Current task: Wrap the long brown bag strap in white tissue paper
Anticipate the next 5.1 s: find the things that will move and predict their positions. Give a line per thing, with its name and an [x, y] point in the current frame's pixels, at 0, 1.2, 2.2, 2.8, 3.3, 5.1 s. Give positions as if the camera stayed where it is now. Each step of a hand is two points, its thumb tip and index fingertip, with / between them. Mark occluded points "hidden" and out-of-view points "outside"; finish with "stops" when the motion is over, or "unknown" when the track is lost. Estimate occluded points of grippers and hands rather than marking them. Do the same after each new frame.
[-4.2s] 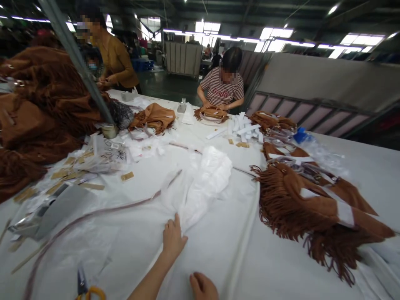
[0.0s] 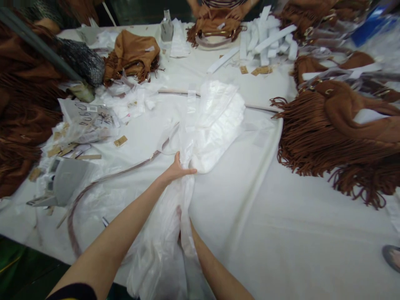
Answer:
bundle of white tissue paper strips: [191, 167] [186, 164] [184, 168] [180, 169] [181, 169] [185, 164]
left hand: [195, 170]/[183, 153] [183, 164]/[179, 155] [174, 205]/[165, 181] [163, 201]/[163, 179] [172, 208]/[166, 181] [171, 185]/[161, 170]

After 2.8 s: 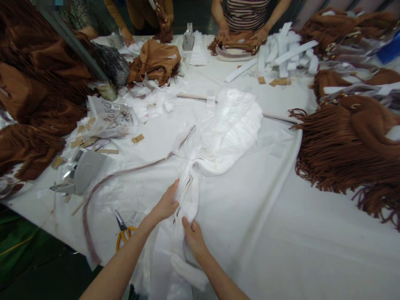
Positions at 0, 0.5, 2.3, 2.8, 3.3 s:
bundle of white tissue paper strips: [195, 171] [196, 171] [202, 166] [208, 167] [206, 175]
left hand: [177, 202]/[178, 180] [186, 210]/[180, 182] [187, 186]/[177, 171] [198, 184]/[195, 163] [200, 189]/[197, 166]

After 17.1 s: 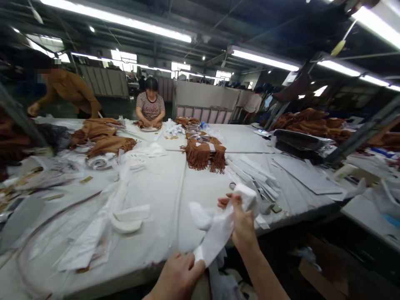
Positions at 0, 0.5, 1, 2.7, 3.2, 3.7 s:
long white tissue paper strip: [220, 229] [174, 240] [172, 222] [173, 270] [175, 259] [178, 244]
left hand: [198, 275]/[201, 273] [171, 200]/[178, 196] [162, 268]/[176, 244] outside unknown
right hand: [236, 194]/[231, 197] [195, 182]/[194, 186] [164, 202]/[172, 202] [175, 236]/[176, 230] unknown

